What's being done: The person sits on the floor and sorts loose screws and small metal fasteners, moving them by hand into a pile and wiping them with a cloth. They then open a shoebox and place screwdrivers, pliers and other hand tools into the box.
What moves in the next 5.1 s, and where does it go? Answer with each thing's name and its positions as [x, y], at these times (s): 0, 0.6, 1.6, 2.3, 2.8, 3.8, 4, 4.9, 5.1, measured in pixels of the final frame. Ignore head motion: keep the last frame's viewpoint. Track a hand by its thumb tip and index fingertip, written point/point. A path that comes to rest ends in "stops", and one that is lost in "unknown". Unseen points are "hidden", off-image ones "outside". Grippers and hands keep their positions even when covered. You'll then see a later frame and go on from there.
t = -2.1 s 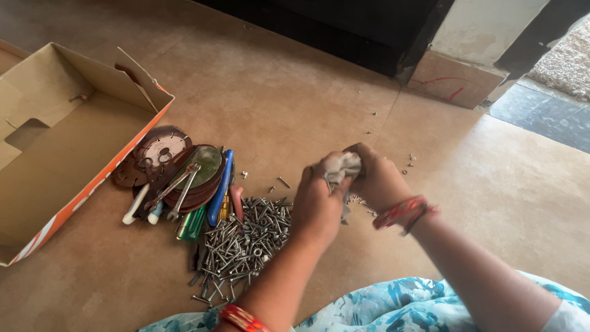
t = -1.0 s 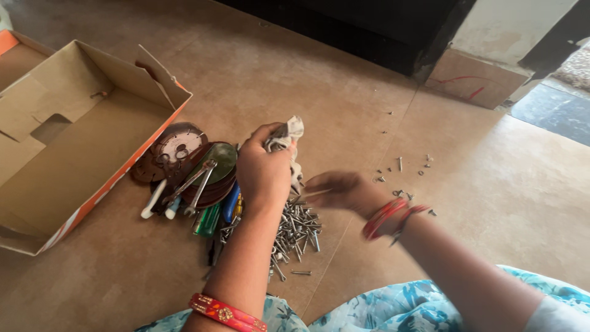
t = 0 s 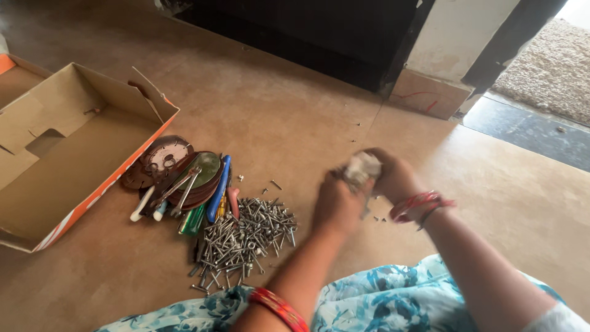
grey cloth rag: [361, 170] [340, 166] [282, 153] [306, 172] [341, 180] [332, 183] [318, 177] [286, 155] [294, 156]
left hand: [374, 174]/[351, 164] [360, 177]/[350, 170] [278, 160]/[269, 150] [303, 180]/[298, 167] [333, 194]/[335, 170] [320, 199]/[329, 170] [306, 188]/[319, 164] [285, 161]/[282, 145] [292, 161]/[288, 146]
right hand: [361, 184]/[362, 159] [355, 165]/[352, 167] [345, 191]/[340, 183] [356, 206]/[355, 203] [350, 187]/[346, 177] [332, 184]/[327, 173] [334, 180]/[331, 172] [389, 163]/[415, 154] [376, 173]/[406, 161]

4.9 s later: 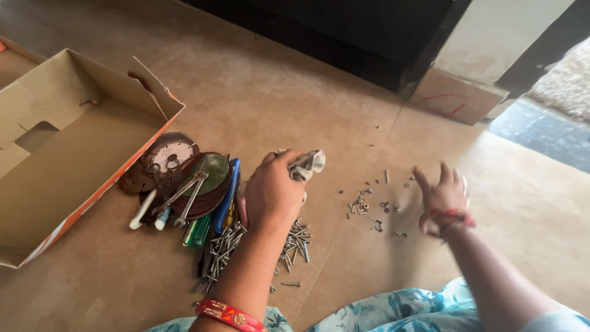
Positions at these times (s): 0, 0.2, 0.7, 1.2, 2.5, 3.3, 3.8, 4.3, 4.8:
grey cloth rag: [307, 166] [317, 167] [326, 179] [324, 172] [327, 184] [325, 194] [327, 197] [363, 207] [354, 189]
handful of small screws and washers: [369, 205] [369, 205] [356, 211] [364, 222] [379, 211] [376, 212] [381, 210] stops
left hand: [306, 172]/[303, 154] [314, 173]/[310, 156] [321, 184]/[321, 163] [319, 181]/[318, 158] [324, 189]/[322, 172] [318, 205]/[322, 184] [329, 204]/[324, 185] [360, 206]/[369, 195] [346, 194]/[359, 171]
right hand: [414, 173]/[442, 164] [399, 183]/[431, 171] [369, 190]/[362, 173] [372, 218]/[412, 191] [362, 201]/[384, 193] [373, 195]/[378, 196] [404, 181]/[403, 190] [364, 191]/[351, 189] [344, 189]/[332, 186]

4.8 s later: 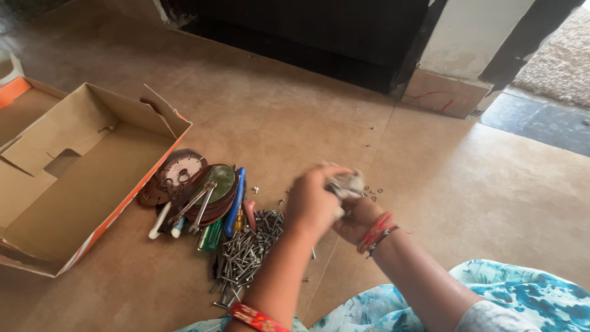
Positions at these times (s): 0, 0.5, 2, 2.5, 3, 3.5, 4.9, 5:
grey cloth rag: [344, 186] [287, 159] [357, 224] [381, 264] stops
handful of small screws and washers: [371, 194] [371, 194] [371, 194] [371, 194] [373, 198] [374, 197] [399, 192] [400, 192]
left hand: [336, 190]/[346, 169] [287, 165]/[283, 144] [346, 225]/[353, 213] [368, 225]/[359, 220] [351, 206]/[360, 197] [356, 208]/[361, 198] [359, 214]/[361, 216] [359, 213]/[361, 214]
right hand: [337, 188]/[326, 186] [305, 180]/[280, 187] [383, 208]/[375, 195] [380, 230]/[383, 203] [361, 211]/[364, 203] [371, 200]/[361, 198] [393, 178]/[376, 180] [392, 178]/[375, 180]

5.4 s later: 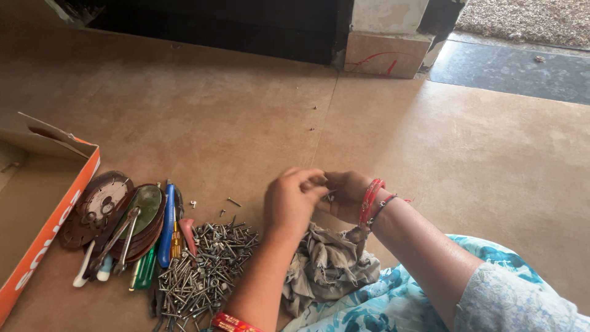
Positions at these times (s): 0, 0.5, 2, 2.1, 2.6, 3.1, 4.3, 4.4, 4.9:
left hand: [322, 190]/[319, 176] [306, 204]/[309, 200] [309, 205]/[303, 207] [315, 196]/[310, 199] [299, 210]/[293, 208] [301, 206]/[301, 208] [294, 203]/[293, 198] [294, 216]/[291, 211] [297, 212]/[303, 211]
right hand: [329, 171]/[314, 178] [338, 167]/[325, 170] [334, 169]/[320, 172] [331, 170]/[318, 174] [331, 169]/[318, 173] [334, 169]/[320, 173] [336, 167]/[322, 170] [336, 167]/[322, 170] [330, 170]/[318, 174]

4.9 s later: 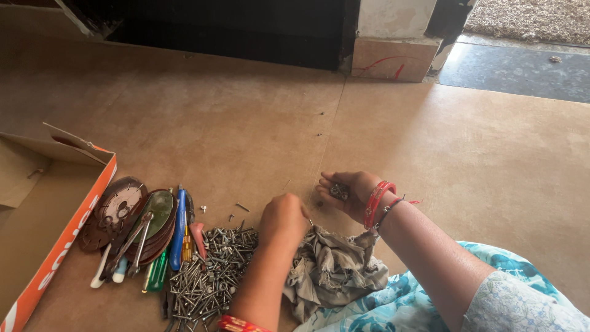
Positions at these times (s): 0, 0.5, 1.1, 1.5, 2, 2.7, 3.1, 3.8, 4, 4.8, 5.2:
grey cloth rag: [334, 270] [334, 270] [334, 270] [334, 270] [334, 270] [334, 270] [334, 270] [334, 270] [334, 270] [334, 270] [357, 266]
handful of small screws and washers: [339, 192] [337, 190] [335, 194] [340, 184] [341, 184] [346, 172] [362, 164] [355, 167] [347, 172] [344, 178] [354, 164]
left hand: [303, 216]/[309, 215] [309, 219]/[310, 207] [329, 197]/[325, 185] [285, 187]/[275, 183] [288, 181]/[288, 184] [320, 133]/[319, 131] [334, 128]/[333, 114] [315, 166]/[316, 170] [333, 156]/[337, 154] [329, 181]/[326, 180] [337, 273]/[342, 239]
right hand: [335, 174]/[324, 178] [335, 173]/[323, 178] [331, 177]/[318, 180] [342, 165]/[329, 166] [343, 166]/[331, 169] [353, 154]/[339, 154] [369, 147]/[358, 143] [362, 151]/[349, 149] [354, 155]/[342, 153] [348, 156]/[334, 156] [355, 139]/[345, 140]

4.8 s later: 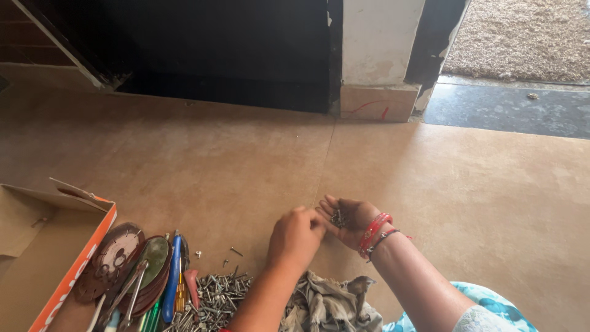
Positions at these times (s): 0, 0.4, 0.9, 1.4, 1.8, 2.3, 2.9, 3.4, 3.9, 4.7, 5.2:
grey cloth rag: [330, 304] [343, 305] [326, 233] [344, 222] [319, 217] [320, 215] [332, 232] [261, 212] [218, 234] [311, 202] [291, 229]
handful of small screws and washers: [338, 219] [345, 207] hidden hidden hidden [304, 248] hidden hidden hidden hidden hidden
left hand: [321, 225]/[318, 224] [330, 323]/[335, 286] [301, 261]/[304, 219] [324, 247]/[306, 218] [300, 238]/[285, 206] [278, 241]/[282, 207] [283, 244]/[296, 217] [225, 244]/[225, 218] [163, 254]/[171, 248] [262, 260]/[260, 239] [223, 283]/[231, 275]
right hand: [341, 197]/[327, 198] [345, 182]/[335, 184] [322, 213]/[297, 213] [317, 213]/[293, 206] [315, 209]/[288, 201] [310, 212]/[287, 205] [314, 216]/[299, 214] [276, 231]/[274, 242] [206, 263]/[199, 280] [301, 217]/[310, 195] [271, 237]/[268, 205]

